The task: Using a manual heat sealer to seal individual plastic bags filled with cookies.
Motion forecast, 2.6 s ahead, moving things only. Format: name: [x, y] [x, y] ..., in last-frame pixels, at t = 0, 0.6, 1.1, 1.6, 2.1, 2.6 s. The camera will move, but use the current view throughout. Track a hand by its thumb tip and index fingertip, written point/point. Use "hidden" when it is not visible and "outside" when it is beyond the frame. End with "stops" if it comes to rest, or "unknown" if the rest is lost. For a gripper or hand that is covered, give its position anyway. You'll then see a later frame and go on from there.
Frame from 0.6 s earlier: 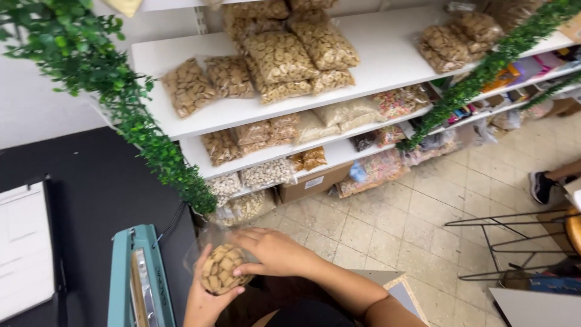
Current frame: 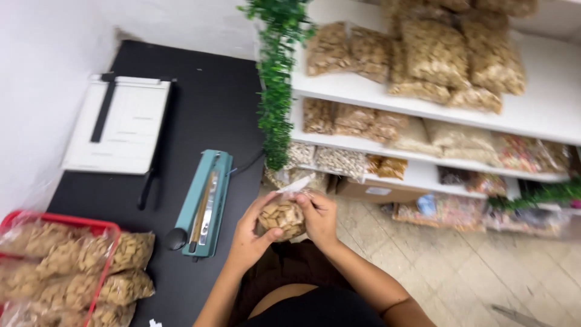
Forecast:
clear plastic bag of cookies: [282, 216] [265, 219] [256, 235] [241, 258] [238, 266] [231, 275]
left hand: [282, 228]/[277, 194] [244, 204]/[250, 208] [228, 237]/[227, 240] [209, 277]/[210, 268] [213, 284]/[222, 259] [215, 290]/[224, 265]
right hand: [299, 195]/[291, 198] [282, 186]/[292, 192] [262, 200]/[272, 203] [229, 236]/[234, 234] [228, 245]/[232, 239] [252, 285]/[231, 271]

